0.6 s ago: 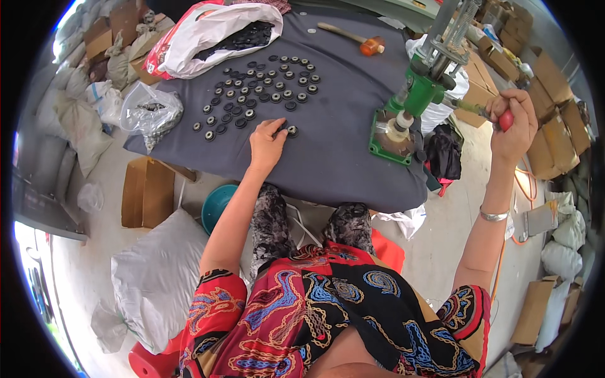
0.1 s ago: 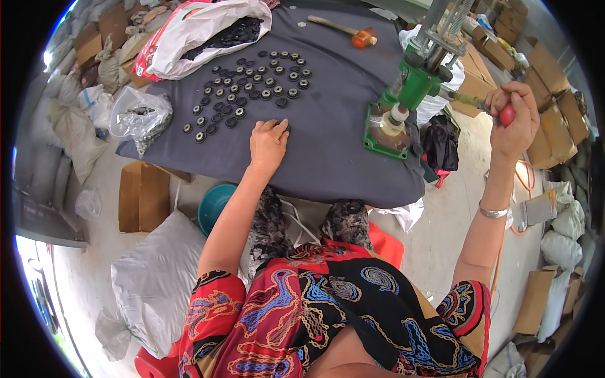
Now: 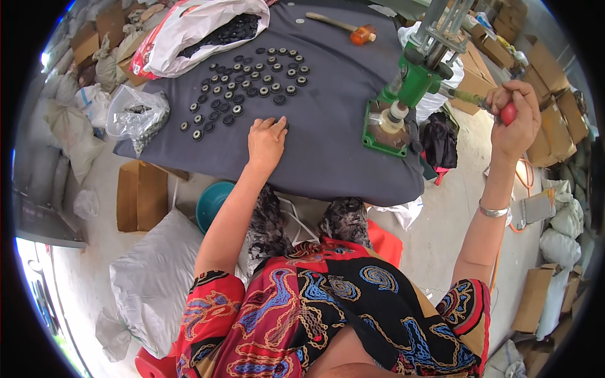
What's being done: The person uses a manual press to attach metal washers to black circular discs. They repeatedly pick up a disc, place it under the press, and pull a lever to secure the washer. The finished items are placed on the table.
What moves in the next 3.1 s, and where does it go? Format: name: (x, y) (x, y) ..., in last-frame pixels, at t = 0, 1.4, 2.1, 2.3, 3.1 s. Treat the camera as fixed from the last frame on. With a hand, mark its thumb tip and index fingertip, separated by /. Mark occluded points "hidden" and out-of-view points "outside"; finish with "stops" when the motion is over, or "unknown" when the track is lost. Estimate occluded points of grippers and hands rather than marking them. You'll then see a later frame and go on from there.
press lever with red knob: (480, 102) (484, 79) (454, 142) (462, 133) (483, 94)
black disc with metal washer: (290, 90) (290, 90) (290, 90) (302, 80) (305, 112)
left hand: (284, 131)/(284, 119) (389, 125)/(387, 103) (354, 113)/(353, 93) (304, 98)/(300, 83) (283, 105)/(285, 102)
right hand: (516, 92)/(504, 83) (514, 48)/(502, 46) (454, 174)/(447, 171) (472, 155)/(464, 151) (515, 75)/(503, 69)

